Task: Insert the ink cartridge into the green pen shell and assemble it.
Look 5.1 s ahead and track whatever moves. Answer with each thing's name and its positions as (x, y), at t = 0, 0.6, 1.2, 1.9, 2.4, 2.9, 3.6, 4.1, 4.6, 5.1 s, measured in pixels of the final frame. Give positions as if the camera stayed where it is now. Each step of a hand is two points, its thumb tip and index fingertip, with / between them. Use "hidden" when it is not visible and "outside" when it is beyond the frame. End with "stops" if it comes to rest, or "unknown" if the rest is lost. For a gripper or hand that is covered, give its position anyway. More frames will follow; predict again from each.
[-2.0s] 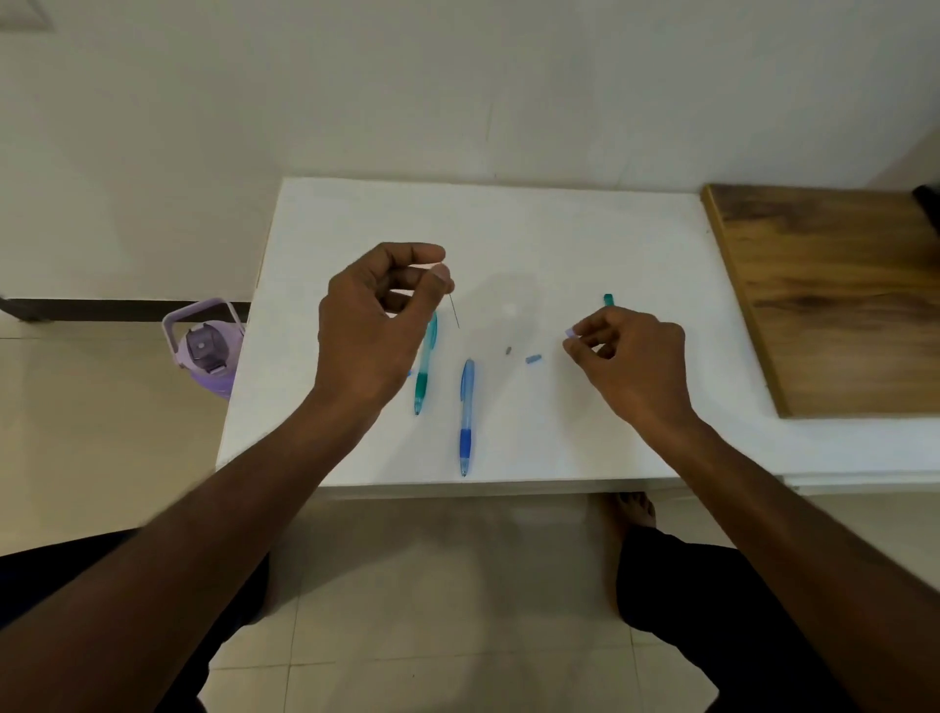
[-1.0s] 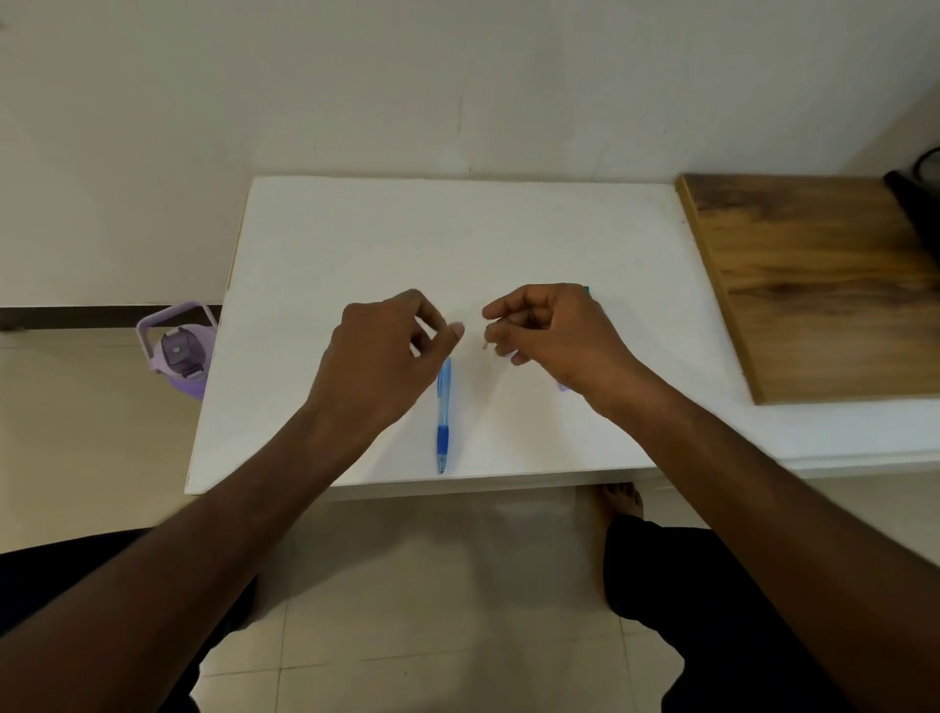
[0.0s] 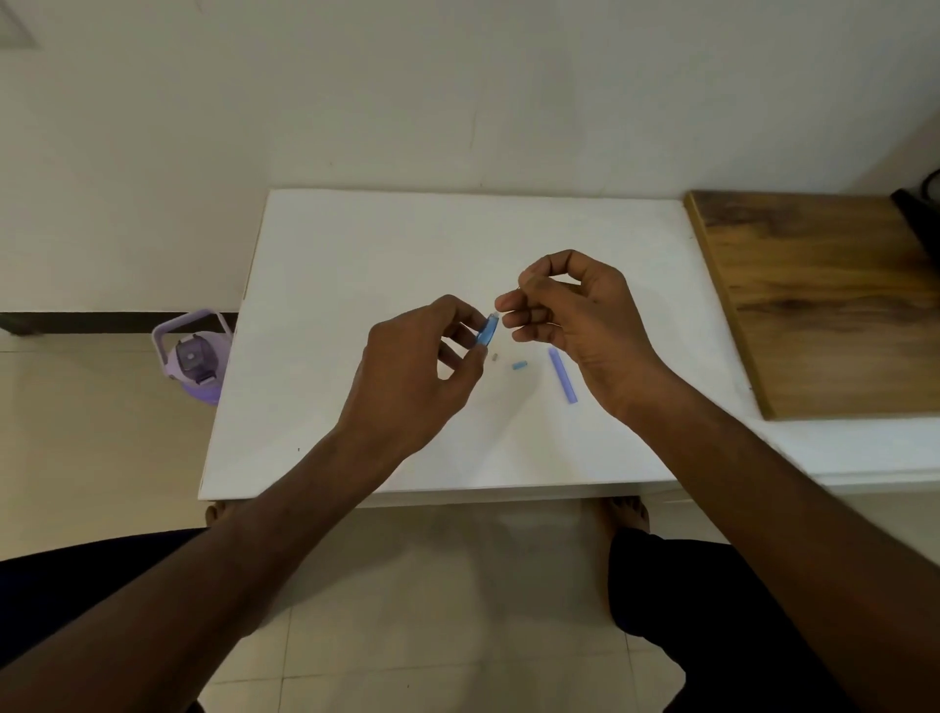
blue mechanical pencil: (473, 351) (470, 354) (431, 344) (379, 332) (418, 340) (434, 331) (421, 332) (416, 336) (411, 337) (414, 344)
translucent blue pencil end cap: (520, 365) (520, 365) (520, 365) (520, 365) (520, 365) (520, 365) (520, 365) (520, 365) (498, 340) (472, 310)
tiny pencil eraser: (495, 357) (495, 357) (495, 357) (488, 312) (483, 274) (480, 297) (470, 299) (463, 301) (454, 303) hidden
left hand: (485, 348)/(481, 329) (483, 347)/(477, 329) (445, 317)/(441, 268) (401, 296)/(385, 249) (441, 325)/(446, 296) (456, 322)/(464, 296) (436, 319)/(453, 298) (442, 321)/(452, 301) (440, 317)/(443, 302) (450, 324)/(457, 313)
right hand: (529, 278)/(524, 287) (519, 288)/(518, 293) (509, 317)/(508, 325) (486, 343)/(499, 345) (497, 272)/(488, 275) (495, 293)/(487, 298) (482, 299)/(475, 306) (494, 307)/(492, 303) (507, 349)/(509, 346) (488, 311)/(473, 303)

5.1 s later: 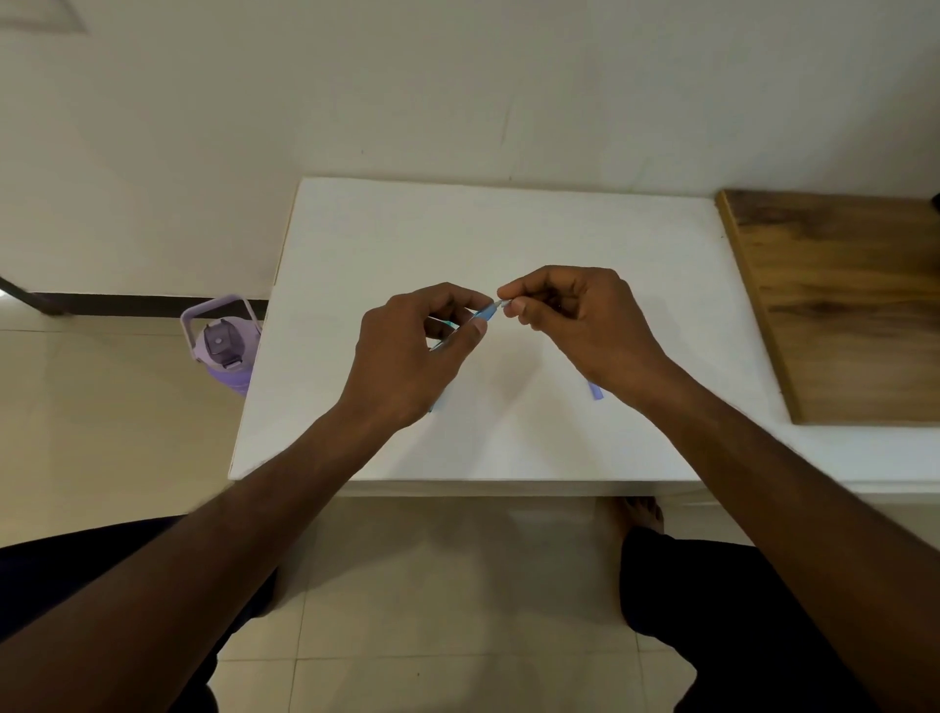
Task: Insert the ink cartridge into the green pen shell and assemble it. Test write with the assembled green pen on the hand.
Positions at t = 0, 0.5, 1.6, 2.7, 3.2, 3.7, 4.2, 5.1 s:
blue mechanical pencil: (458, 331) (461, 336) (510, 344) (518, 359) stops
purple lead case: (595, 390) (595, 390) hidden (588, 377) (497, 349) (501, 353) (504, 344) (568, 319)
small blue lead case cap: (416, 368) (416, 368) (416, 368) hidden (473, 327) (476, 332) hidden hidden
left hand: (482, 316)/(490, 305) (483, 325)/(491, 316) (426, 330)/(410, 320) (437, 344)/(425, 335) (465, 312)/(463, 302) (469, 316)/(466, 308) (480, 310)/(485, 301) (454, 379)/(419, 376)
right hand: (520, 303)/(505, 295) (513, 312)/(502, 302) (493, 344)/(514, 341) (561, 340)/(571, 344) (480, 333)/(483, 327) (480, 336)/(485, 332) (488, 319)/(494, 310) (553, 300)/(565, 308)

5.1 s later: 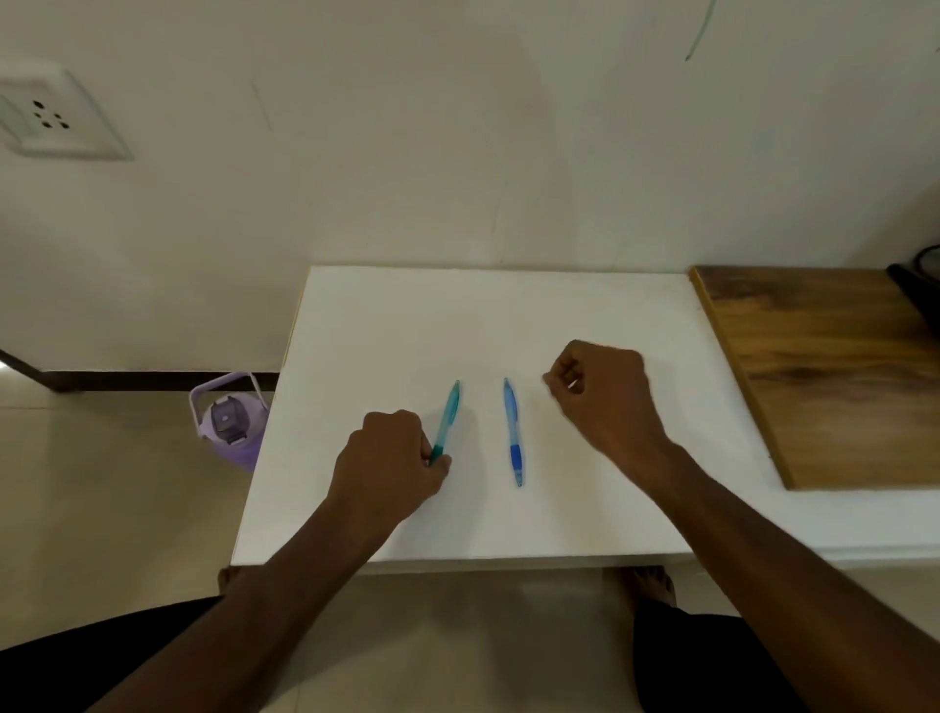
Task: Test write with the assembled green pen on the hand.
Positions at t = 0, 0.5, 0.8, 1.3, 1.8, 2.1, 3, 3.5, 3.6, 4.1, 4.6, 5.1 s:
green mechanical pencil: (445, 426) (500, 355) (529, 332) (535, 354) (533, 350) (527, 365) (538, 359) (538, 357) (542, 356) (542, 352) (541, 352) (535, 359)
purple lead case: (558, 401) (587, 387) hidden hidden hidden hidden hidden hidden hidden hidden hidden hidden
left hand: (454, 454)/(420, 452) (494, 402)/(472, 402) (464, 491)/(431, 405) (477, 469)/(434, 398) stops
right hand: (545, 376)/(557, 384) (501, 307)/(477, 324) (569, 231)/(564, 316) (548, 266)/(565, 326) (540, 273)/(555, 328) (534, 277)/(549, 336) (550, 274)/(561, 330) (551, 274)/(564, 327) (553, 272)/(566, 327) (555, 271)/(570, 325) (551, 264)/(562, 328) (541, 264)/(558, 334)

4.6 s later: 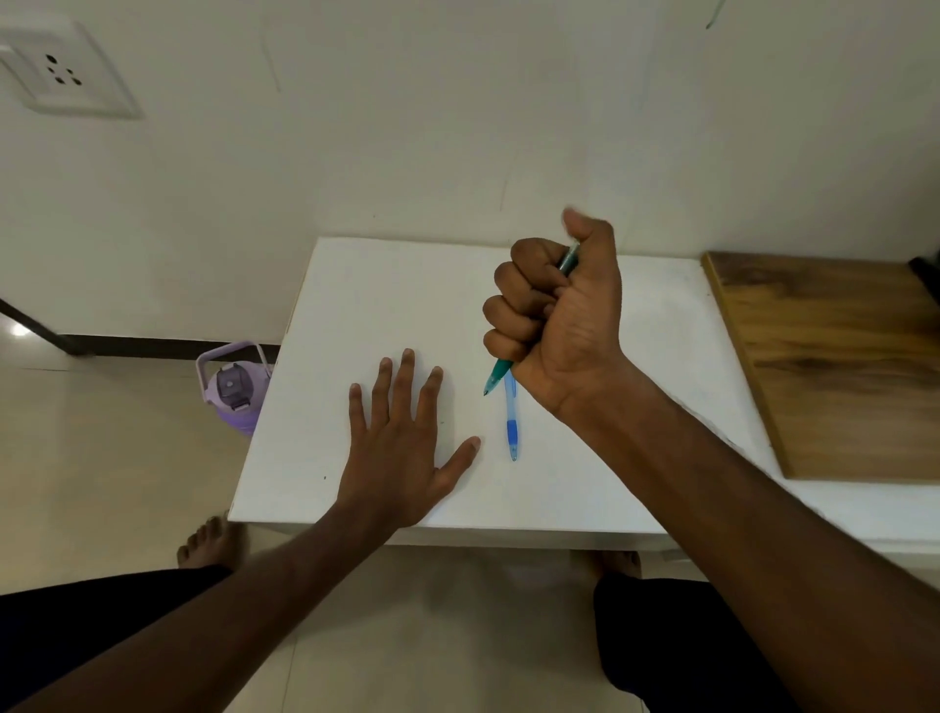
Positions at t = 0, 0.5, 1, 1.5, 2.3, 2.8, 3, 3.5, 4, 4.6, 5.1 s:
green mechanical pencil: (535, 316) (527, 322) (518, 328) (519, 325) (528, 323) (532, 321) (531, 321) (530, 323) stops
right hand: (551, 231)/(559, 296) (542, 232)/(554, 301) (525, 237)/(543, 307) (529, 237)/(544, 306) (545, 232)/(559, 301) (555, 228)/(563, 297) (551, 237)/(567, 296) (548, 243)/(566, 297) (548, 243)/(565, 294) (543, 248)/(555, 300) (547, 246)/(555, 300)

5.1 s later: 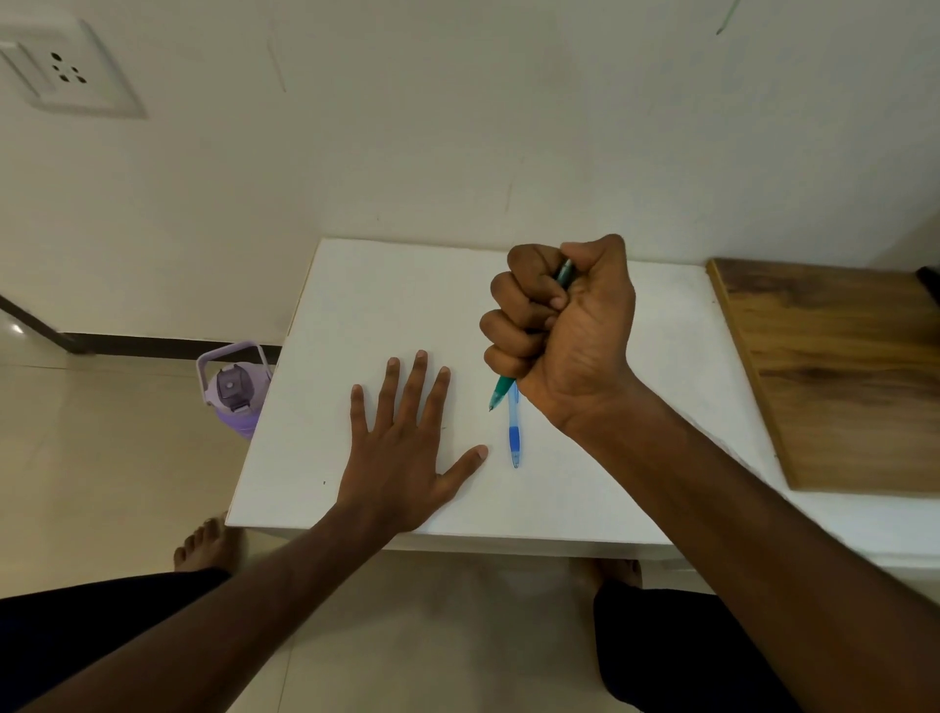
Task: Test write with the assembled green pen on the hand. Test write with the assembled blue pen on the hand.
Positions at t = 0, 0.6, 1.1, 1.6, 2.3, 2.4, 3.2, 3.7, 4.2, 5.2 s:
green mechanical pencil: (532, 332) (536, 333) (536, 333) (539, 332) (547, 313) (546, 315) (553, 319) (549, 317) (581, 382) hidden
left hand: (483, 447)/(443, 368) (483, 447)/(444, 369) (483, 447)/(444, 368) (482, 447)/(443, 369) (380, 382)/(483, 390) (382, 382)/(492, 388) (383, 380)/(506, 383) (395, 369)/(494, 379) (501, 427)/(498, 424) (468, 464)/(454, 390)
right hand: (556, 251)/(563, 307) (559, 256)/(564, 309) (552, 247)/(561, 305) (560, 249)/(567, 305) (593, 249)/(574, 283) (591, 250)/(572, 284) (587, 257)/(574, 281) (575, 267)/(561, 276) (554, 331)/(573, 346) (496, 384)/(526, 371)

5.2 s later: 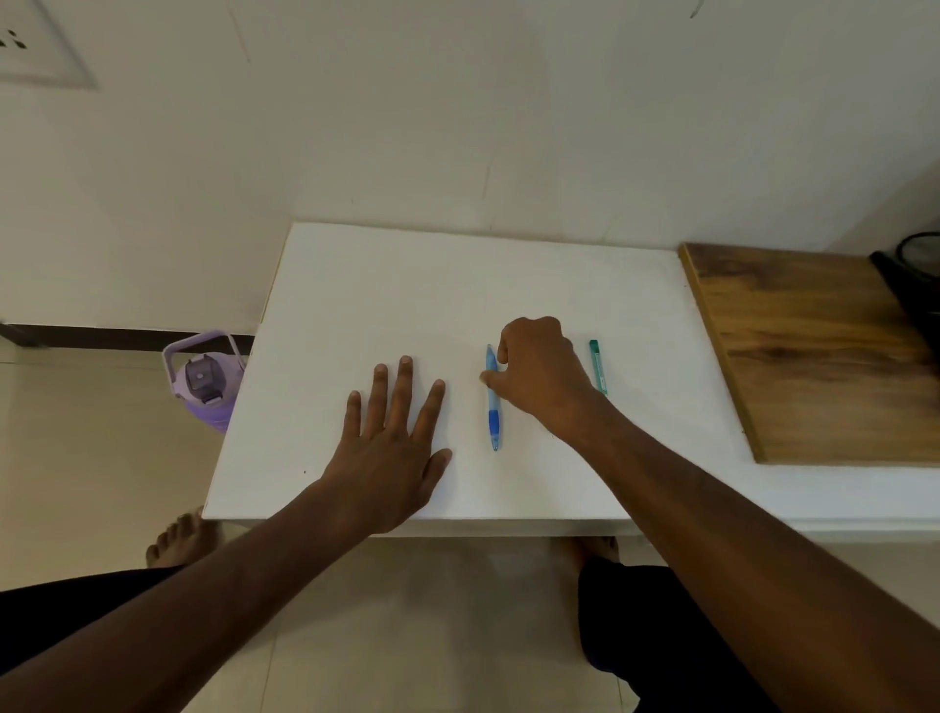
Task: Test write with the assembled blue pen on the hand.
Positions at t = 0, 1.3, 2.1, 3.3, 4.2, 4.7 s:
blue mechanical pencil: (492, 397) (386, 324) (389, 301) (403, 312) (410, 323) (415, 326)
left hand: (450, 448)/(435, 376) (343, 257)/(359, 317) (342, 217)/(358, 294) (365, 222)/(371, 302) (378, 232)/(376, 308) (386, 233)/(387, 312)
right hand: (477, 368)/(506, 355) (496, 310)/(424, 339) (386, 431)/(403, 364) (385, 428)/(405, 367) (386, 427)/(409, 371) (388, 427)/(410, 375)

